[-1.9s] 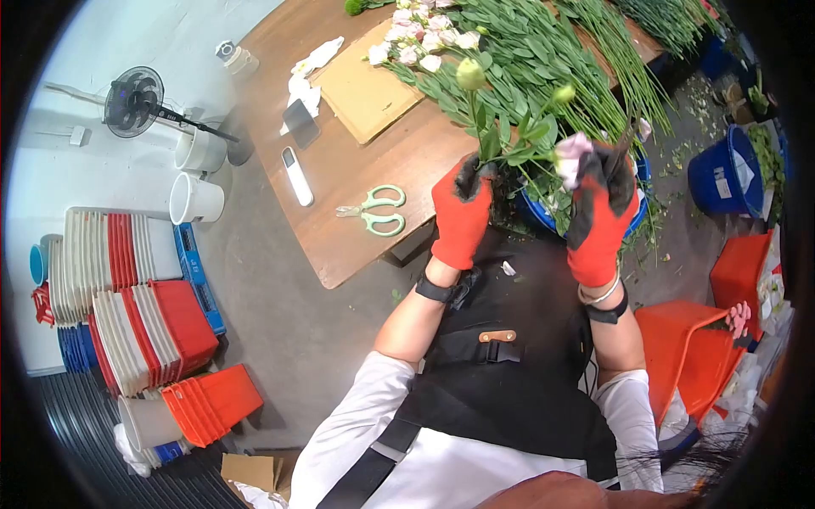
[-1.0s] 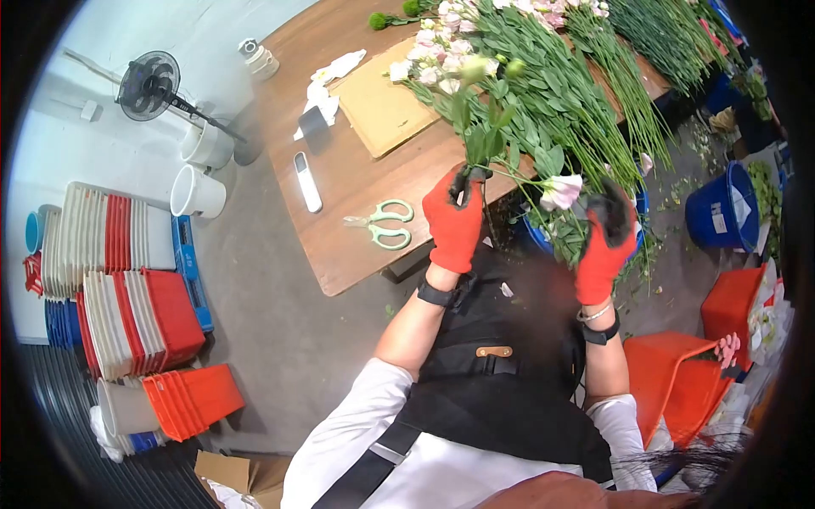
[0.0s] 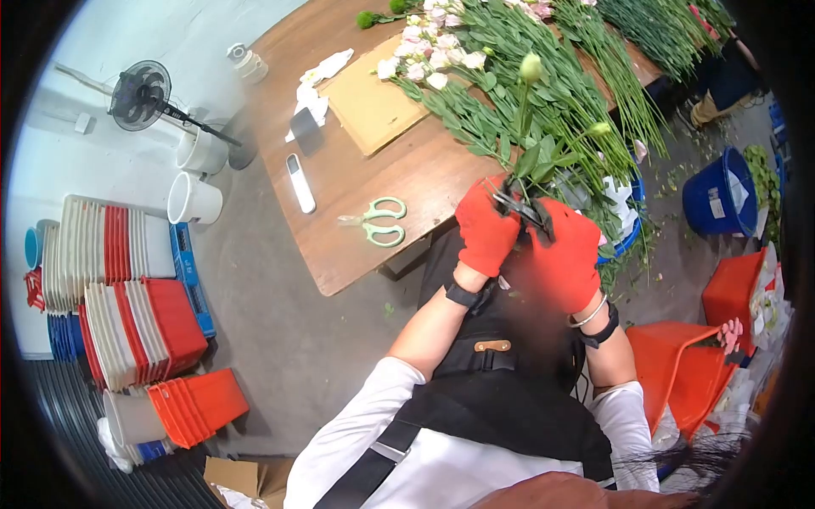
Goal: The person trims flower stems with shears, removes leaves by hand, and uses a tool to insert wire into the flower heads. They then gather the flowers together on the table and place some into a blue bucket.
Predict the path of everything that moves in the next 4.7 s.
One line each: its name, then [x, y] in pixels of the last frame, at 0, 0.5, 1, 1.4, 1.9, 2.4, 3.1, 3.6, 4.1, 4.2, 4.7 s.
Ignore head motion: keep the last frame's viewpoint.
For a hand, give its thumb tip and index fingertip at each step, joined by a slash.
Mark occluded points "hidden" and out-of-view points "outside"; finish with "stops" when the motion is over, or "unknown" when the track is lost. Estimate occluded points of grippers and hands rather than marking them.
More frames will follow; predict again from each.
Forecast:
leafy flower stem with green buds: [522, 165] [454, 144] [423, 116] [452, 90] hidden hidden hidden hidden hidden hidden hidden
metal tweezers: [517, 207] hidden hidden hidden hidden [517, 189] [511, 163] hidden hidden hidden [548, 237]
flower stem with pale pink and cream blooms: hidden hidden hidden hidden hidden [481, 124] [469, 129] [473, 189] [512, 162] [502, 168] [338, 157]
left hand: [514, 196]/[510, 183] [464, 173]/[460, 162] [435, 147]/[435, 136] [440, 110]/[453, 101] [460, 176]/[469, 171] [461, 195]/[469, 189] [448, 178]/[458, 171] [422, 143]/[437, 153] [497, 159]/[494, 150] [494, 162]/[488, 147] [296, 149]/[295, 129]
right hand: [538, 225]/[536, 202] [551, 234]/[555, 209] [525, 251]/[539, 210] [588, 243]/[592, 222] [628, 99]/[635, 81] [523, 204]/[528, 184] [524, 176]/[525, 157] [568, 277]/[568, 256] [525, 227]/[528, 197] [514, 226]/[516, 202] [560, 257]/[563, 231]

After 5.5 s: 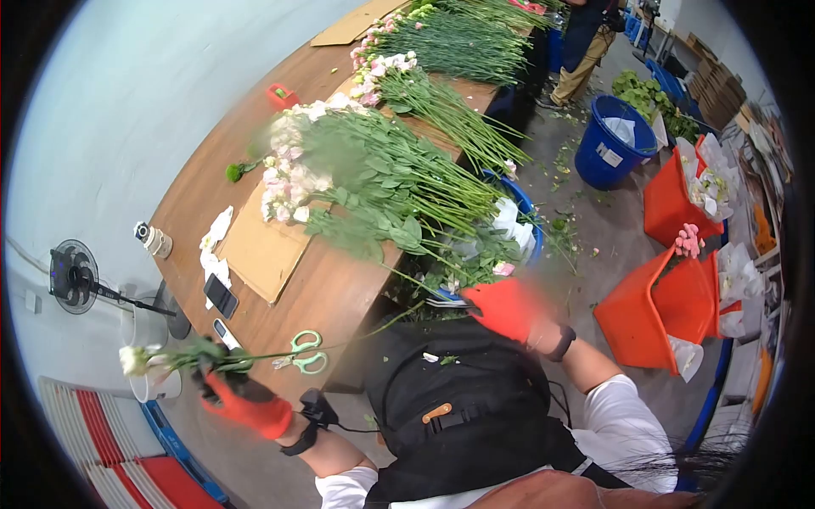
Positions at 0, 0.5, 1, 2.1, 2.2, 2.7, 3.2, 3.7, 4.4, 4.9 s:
metal tweezers: [446, 303] hidden hidden [401, 347] [402, 347] [399, 346] [397, 349] [398, 340] [393, 343] [390, 344]
flower stem with pale pink and cream blooms: [229, 359] [354, 310] [337, 331] [363, 352] [363, 351] [367, 356] stops
left hand: [207, 371]/[197, 358] [366, 328]/[348, 302] [347, 332]/[335, 309] [368, 353]/[358, 333] [368, 352]/[359, 333] [374, 354]/[361, 336] [375, 358]/[363, 335] [376, 355]/[360, 337] [370, 359]/[356, 337] [369, 356]/[357, 340]
right hand: [474, 313]/[464, 297] [407, 348]/[394, 322] [412, 337]/[397, 310] [457, 352]/[419, 333] [459, 352]/[422, 333] [449, 352]/[413, 334] [449, 350]/[421, 338] [446, 344]/[415, 329] [441, 349]/[419, 339] [445, 352]/[422, 340]

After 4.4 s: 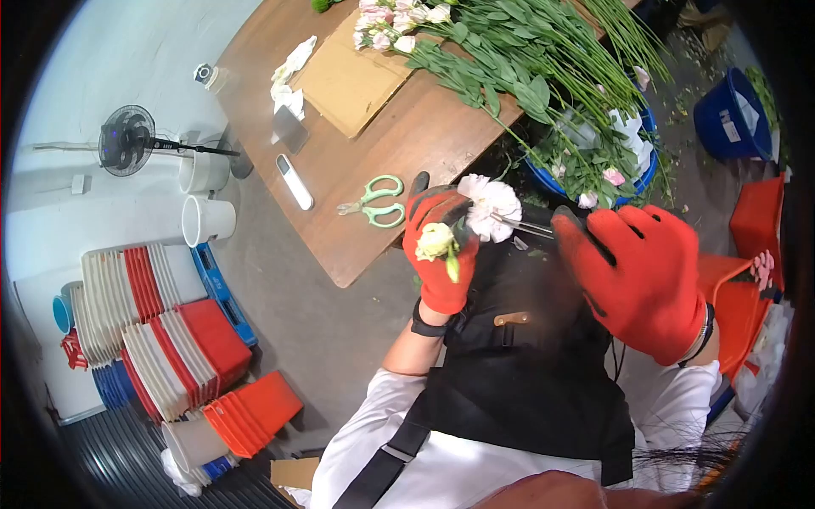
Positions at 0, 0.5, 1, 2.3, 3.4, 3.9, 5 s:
metal tweezers: [530, 228] [528, 228] [526, 227] [521, 230] [558, 175] [547, 234] [525, 222]
left hand: [470, 232]/[463, 200] [471, 229]/[462, 204] [470, 234]/[453, 204] [465, 238]/[461, 216] [479, 234]/[461, 204] [481, 237]/[476, 205] [485, 230]/[464, 202]
right hand: [590, 259]/[573, 236] [595, 267]/[578, 239] [591, 265]/[571, 230] [583, 268]/[568, 243] [605, 223]/[598, 173] [600, 283]/[585, 231] [579, 258]/[565, 232]

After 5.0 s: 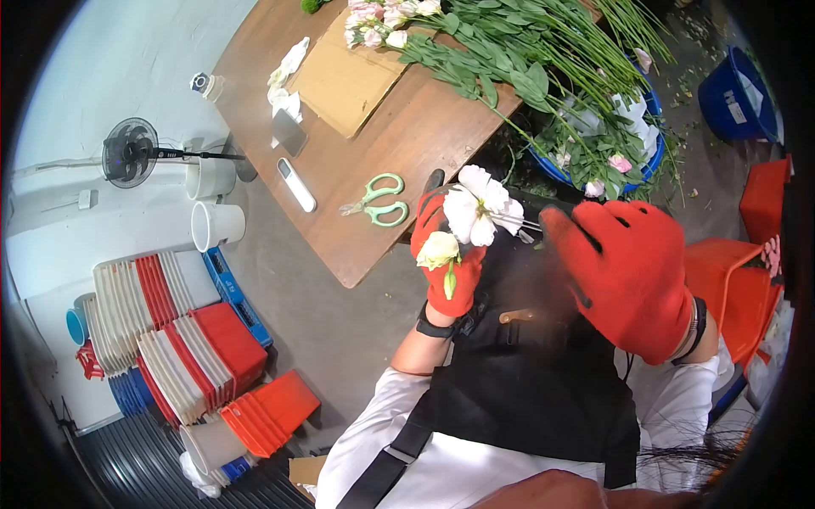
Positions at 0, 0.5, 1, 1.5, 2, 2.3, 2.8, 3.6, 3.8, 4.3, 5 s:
metal tweezers: [518, 223] [548, 180] [540, 231] [530, 226] [524, 230] [519, 229] [561, 195] [524, 239] [526, 238] [519, 230] [540, 208]
left hand: [483, 228]/[459, 201] [478, 232]/[459, 204] [487, 230]/[473, 201] [473, 235]/[463, 209] [483, 228]/[471, 204] [476, 244]/[465, 223] [488, 230]/[469, 204] [488, 230]/[475, 212] [481, 229]/[467, 210] [480, 234]/[465, 209] [479, 235]/[455, 201]
right hand: [578, 259]/[562, 232] [602, 221]/[592, 184] [608, 282]/[591, 228] [589, 272]/[573, 223] [584, 276]/[570, 241] [579, 273]/[565, 242] [614, 248]/[602, 199] [580, 273]/[565, 240] [584, 272]/[568, 239] [579, 275]/[564, 249] [599, 260]/[586, 221]

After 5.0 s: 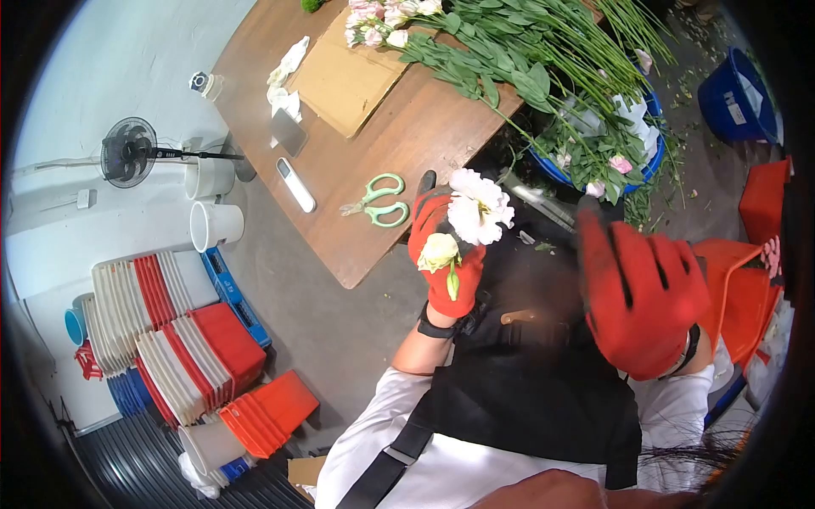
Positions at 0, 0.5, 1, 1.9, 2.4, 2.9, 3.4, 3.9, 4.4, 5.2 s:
metal tweezers: [545, 209] [531, 232] [531, 238] [528, 228] [548, 229] [537, 229] [531, 234] [560, 187] [624, 163] [714, 130]
flower stem with pale pink and cream blooms: [467, 224] [479, 232] [475, 240] [473, 234] [483, 231] [480, 231] [480, 236] [442, 214] [333, 234] [535, 130]
left hand: [481, 236]/[457, 202] [485, 234]/[469, 206] [483, 240]/[471, 218] [485, 232]/[463, 205] [488, 231]/[471, 205] [484, 234]/[471, 206] [482, 228]/[467, 208] [459, 220]/[441, 196] [264, 241]/[271, 222] [360, 211]/[328, 197]
right hand: [604, 261]/[592, 223] [589, 273]/[578, 245] [593, 284]/[576, 237] [577, 265]/[568, 235] [601, 265]/[582, 217] [589, 282]/[577, 227] [582, 281]/[573, 236] [593, 238]/[589, 193] [507, 265]/[497, 238] [664, 130]/[642, 114]

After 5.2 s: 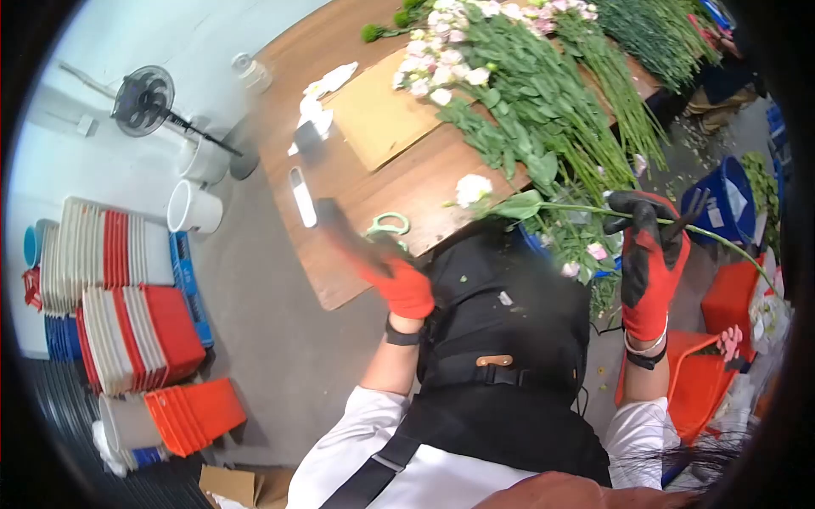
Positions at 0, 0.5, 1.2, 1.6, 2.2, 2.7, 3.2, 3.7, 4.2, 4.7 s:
flower stem with pale pink and cream blooms: [554, 206] [606, 98] hidden hidden hidden hidden hidden hidden hidden hidden
flower stem with large pink bloom and buds: hidden hidden [500, 128] [479, 141] [457, 184] [490, 213] [408, 192] [457, 206] [455, 197] [464, 179]
left hand: [391, 236]/[364, 216] [443, 204]/[442, 184] [459, 212]/[456, 195] [445, 195]/[446, 184] [451, 180]/[450, 162] [518, 229]/[508, 196] [375, 165]/[392, 159] [473, 221]/[472, 195] [469, 213]/[467, 184] [481, 207]/[468, 181]
right hand: [646, 221]/[632, 208] [702, 151]/[682, 138] [551, 175]/[553, 158] [531, 227]/[523, 210] [558, 291]/[553, 265] [514, 268]/[519, 230] [574, 261]/[579, 224] [496, 231]/[495, 193] [490, 227]/[488, 203] [492, 214]/[503, 173]

